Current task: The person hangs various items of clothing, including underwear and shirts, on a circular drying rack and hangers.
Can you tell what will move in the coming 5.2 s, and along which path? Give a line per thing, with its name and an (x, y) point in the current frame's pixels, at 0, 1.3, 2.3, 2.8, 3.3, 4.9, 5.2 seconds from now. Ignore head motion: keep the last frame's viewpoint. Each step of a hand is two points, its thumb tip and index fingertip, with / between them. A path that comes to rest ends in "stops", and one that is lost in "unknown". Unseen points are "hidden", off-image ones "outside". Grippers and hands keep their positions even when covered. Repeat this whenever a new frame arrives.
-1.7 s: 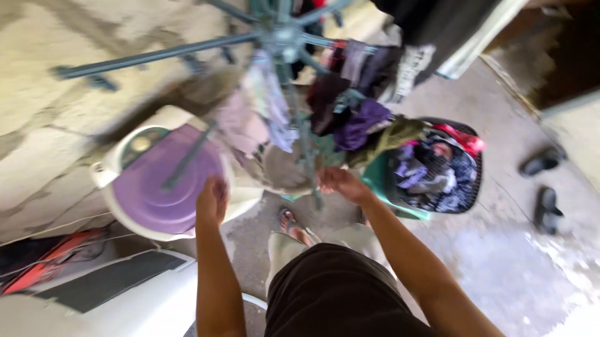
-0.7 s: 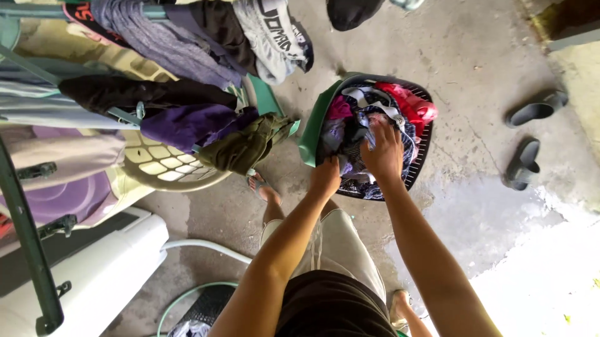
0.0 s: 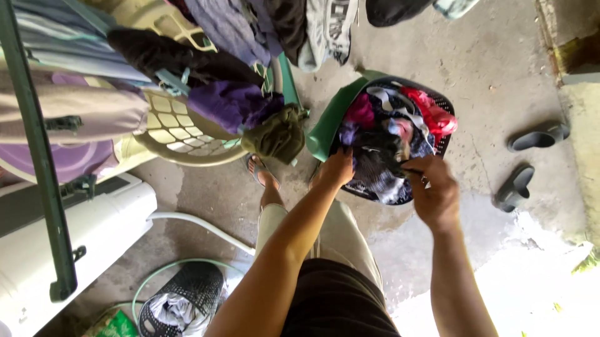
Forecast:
black underwear: (377, 154) (127, 279) (12, 142) (40, 148) stops
navy underwear with yellow waistband: hidden (365, 140) (365, 140) (365, 140) (365, 140) (406, 189) (390, 210)
left hand: (352, 171)/(349, 149) (81, 297)/(96, 270) outside/(32, 118) (112, 149)/(123, 152) (325, 173)/(318, 172) (450, 264)/(458, 245) (420, 309)/(427, 286)
right hand: (409, 172)/(405, 166) (119, 306)/(128, 292) outside/(21, 149) (256, 184)/(261, 174) (383, 140)/(383, 123) (402, 177)/(408, 158) (375, 165)/(356, 151)

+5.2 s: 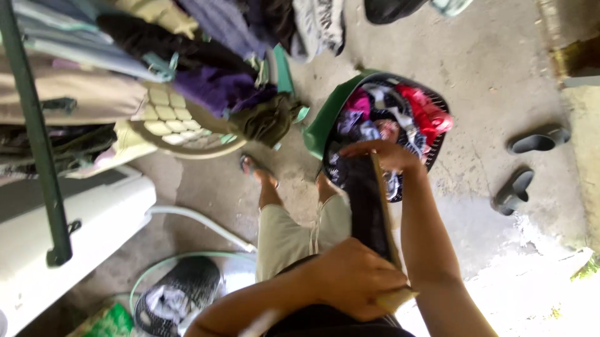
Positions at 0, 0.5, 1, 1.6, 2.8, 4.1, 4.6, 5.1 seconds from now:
navy underwear with yellow waistband: (370, 211) (326, 237) (368, 214) (367, 224) (382, 208) outside outside outside
magenta underwear: (358, 103) (358, 103) (358, 103) (358, 103) (406, 167) (67, 257) (32, 268) outside
lavender underwear with grey waistband: (351, 124) (354, 124) (386, 143) (389, 149) (389, 140) stops
left hand: (394, 304)/(402, 283) (354, 293)/(363, 274) (373, 222)/(372, 210) (368, 230)/(371, 217) (388, 209)/(380, 176) outside/(16, 272) outside/(4, 261) outside
right hand: (365, 165)/(347, 151) (349, 149)/(350, 140) (418, 166)/(420, 154) (424, 163)/(423, 151) (411, 166)/(392, 162) (33, 286)/(38, 272) (35, 284)/(41, 275) outside

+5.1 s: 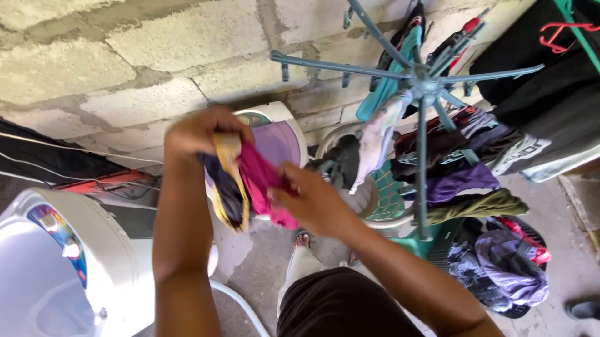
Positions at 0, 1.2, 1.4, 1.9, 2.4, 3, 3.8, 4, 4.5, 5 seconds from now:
navy underwear with yellow waistband: (228, 183) (259, 66) (225, 54) (231, 116) (228, 129) (221, 117) (242, 82) (237, 65) (245, 45) (284, 27)
magenta underwear: (265, 185) (241, 49) stops
left hand: (228, 155)/(248, 151) (257, 42)/(261, 36) (229, 37)/(232, 22) (207, 99)/(213, 89) (216, 105)/(237, 110) (206, 89)/(236, 102) (225, 53)/(240, 55) (228, 38)/(237, 41) (267, 27)/(254, 28) outside
right hand: (271, 193)/(270, 189) (313, 75)/(316, 70) (269, 53)/(272, 36) (218, 105)/(229, 90) (224, 132)/(237, 136) (219, 133)/(231, 139) (244, 94)/(247, 103) (239, 80)/(242, 90) (363, 36)/(370, 10) (370, 52)/(363, 32)

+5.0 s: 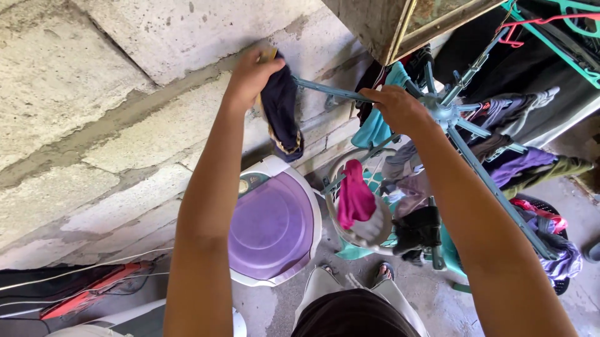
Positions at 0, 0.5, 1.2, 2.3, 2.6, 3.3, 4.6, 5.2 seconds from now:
blue-grey circular drying rack: (441, 114) (438, 111) (428, 114) (419, 123) stops
navy underwear with yellow waistband: (281, 105) (309, 103) (355, 113) (358, 120) (358, 120) (358, 120) (356, 136) (350, 137)
left hand: (281, 62)/(276, 55) (315, 66)/(305, 55) (351, 85)/(354, 91) (296, 118)/(296, 113) (288, 175)/(291, 179) (355, 160)/(352, 165) (315, 179)/(333, 164) (317, 199)/(320, 191)
right hand: (375, 105)/(362, 89) (372, 106)/(359, 92) (381, 105)/(368, 76) (440, 139)/(428, 134) (467, 269)/(463, 273) (418, 294)/(413, 293) (385, 136)/(384, 125) (409, 165)/(413, 153)

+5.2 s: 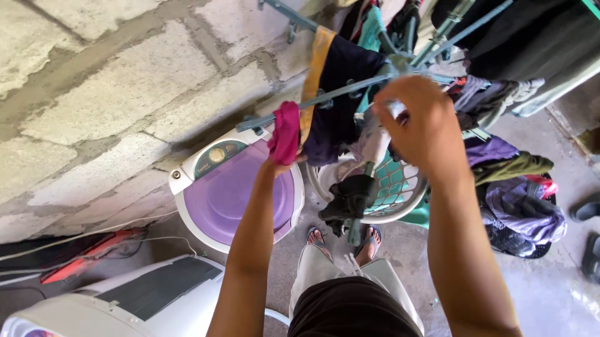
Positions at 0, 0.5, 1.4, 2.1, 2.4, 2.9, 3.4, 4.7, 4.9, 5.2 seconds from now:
navy underwear with yellow waistband: (333, 94) (357, 71) stops
lavender underwear with grey waistband: (525, 211) (525, 211) (553, 198) outside outside (529, 196) (529, 195) (524, 159) (519, 165) (504, 169)
navy checked shorts: (506, 239) (506, 239) (506, 239) (506, 239) (506, 239) (506, 239) (506, 239) (516, 242) (521, 226) (518, 203)
light blue garment: hidden hidden hidden (570, 170) (570, 170) (570, 170) (570, 170) (547, 188) (538, 187) (526, 175)
left hand: (298, 161)/(301, 152) (291, 179)/(291, 175) (517, 222)/(516, 198) outside outside (548, 234)/(549, 208) (534, 186)/(523, 186) (541, 180)/(527, 174) (529, 197)/(515, 173) (526, 215)/(520, 190)
right hand: (378, 121)/(381, 107) (572, 287)/(561, 277) (552, 216)/(552, 208) outside (510, 227)/(512, 219) (557, 232)/(553, 223) (537, 228)/(532, 225) (525, 229)/(518, 222) (530, 213)/(523, 204) (527, 207)/(518, 202)

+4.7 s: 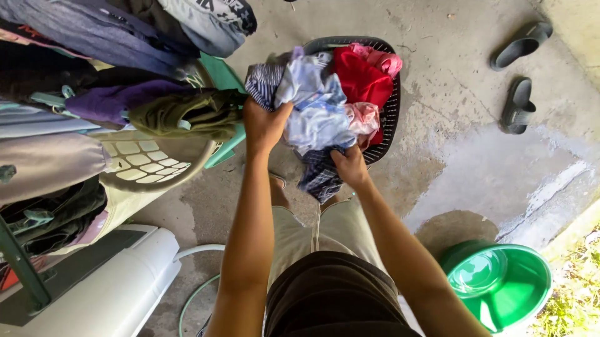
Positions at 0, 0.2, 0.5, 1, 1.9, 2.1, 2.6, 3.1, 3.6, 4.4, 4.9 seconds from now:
lavender underwear with grey waistband: (267, 80) (275, 86) (281, 89) (275, 80) (303, 106) (323, 128) (326, 117) (322, 91) stops
navy checked shorts: (322, 173) (317, 156) (312, 128) (311, 116) (347, 137) (359, 169) (354, 158) (334, 170) stops
light blue garment: (314, 108) (312, 106) (316, 85) (324, 72) (357, 110) (373, 142) (367, 130) hidden hidden hidden (283, 179)
pale pink garment: (363, 120) (363, 120) (363, 120) (366, 120) (375, 136) hidden hidden hidden hidden hidden hidden
coral pink underwear: (379, 60) (379, 60) (379, 60) (379, 60) (373, 76) (376, 82) (414, 75) (345, 125) (221, 250) (177, 258) (112, 245)
left hand: (289, 105)/(279, 99) (289, 129)/(273, 99) (317, 142)/(305, 111) (309, 121)/(290, 96) (353, 156)/(343, 128) (348, 182)/(356, 156) (346, 161)/(349, 133) (319, 138)/(306, 115) (157, 223)/(166, 214) (161, 246)/(161, 231) (116, 238)/(107, 236)
right hand: (336, 152)/(334, 143) (332, 133)/(329, 122) (338, 123)/(333, 117) (344, 144)/(351, 142) (396, 80)/(400, 67) (406, 72)/(408, 68) (455, 64)/(457, 61) (383, 111)/(380, 94) (313, 220)/(273, 195) (228, 225)/(202, 213) (261, 207)/(254, 193)

